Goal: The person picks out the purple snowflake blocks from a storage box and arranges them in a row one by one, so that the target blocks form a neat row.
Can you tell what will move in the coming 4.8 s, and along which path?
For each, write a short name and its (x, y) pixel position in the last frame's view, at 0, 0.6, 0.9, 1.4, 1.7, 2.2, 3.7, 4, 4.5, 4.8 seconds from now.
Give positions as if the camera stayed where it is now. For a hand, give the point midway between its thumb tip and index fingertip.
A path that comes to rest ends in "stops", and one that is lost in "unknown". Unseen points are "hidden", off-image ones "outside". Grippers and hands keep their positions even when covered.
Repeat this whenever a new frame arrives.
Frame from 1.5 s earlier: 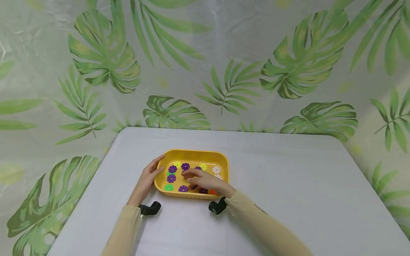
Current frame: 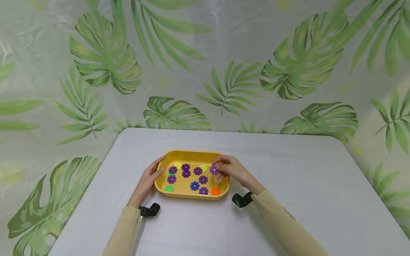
purple snowflake block: (214, 170) (240, 171) stops
purple snowflake block: (204, 191) (204, 191) (204, 191) (204, 191) (204, 191) (203, 191) (253, 172) stops
right hand: (217, 166) (246, 167) (245, 167) (213, 170) (203, 181) (204, 189) (256, 168) (251, 164) (211, 165) (203, 171)

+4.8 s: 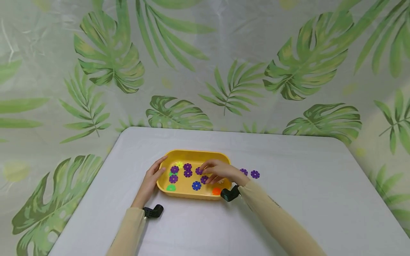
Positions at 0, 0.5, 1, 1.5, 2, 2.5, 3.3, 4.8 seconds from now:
purple snowflake block: (204, 180) (205, 179) (208, 175) (244, 165) (266, 174) stops
purple snowflake block: (199, 171) (199, 171) (199, 171) (199, 171) (199, 171) (199, 171) (199, 170) (265, 169)
right hand: (205, 171) (204, 174) (208, 171) (244, 160) (269, 170) (250, 158) (200, 164) (267, 164)

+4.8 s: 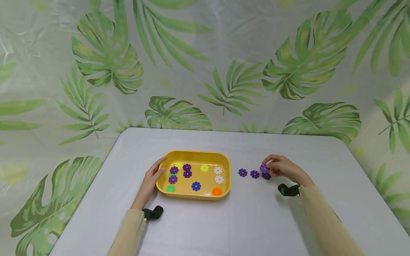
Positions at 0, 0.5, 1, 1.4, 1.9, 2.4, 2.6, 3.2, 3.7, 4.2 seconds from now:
purple snowflake block: (265, 169) (279, 175) stops
purple snowflake block: (187, 167) (187, 167) (187, 167) (187, 167) (186, 168) (190, 172) (191, 172) (229, 163) (282, 173) (292, 177)
right hand: (266, 164) (281, 171) (233, 158) (197, 164) (188, 166) (190, 172) (193, 170) (231, 158) (284, 168) (294, 172)

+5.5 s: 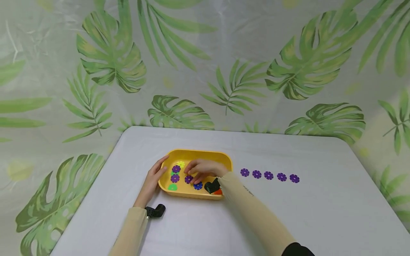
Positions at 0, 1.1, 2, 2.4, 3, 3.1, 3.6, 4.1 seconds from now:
purple snowflake block: (189, 179) (211, 166) (303, 179) (307, 179) stops
right hand: (190, 172) (212, 162) (304, 175) (310, 175) (256, 159) (242, 158) (188, 164) (177, 175)

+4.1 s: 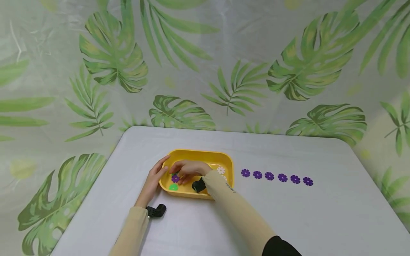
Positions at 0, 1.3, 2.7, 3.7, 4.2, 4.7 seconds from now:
purple snowflake block: (176, 178) (239, 162) (322, 182) stops
right hand: (178, 174) (240, 158) (307, 165) (191, 162) (179, 169) (184, 166)

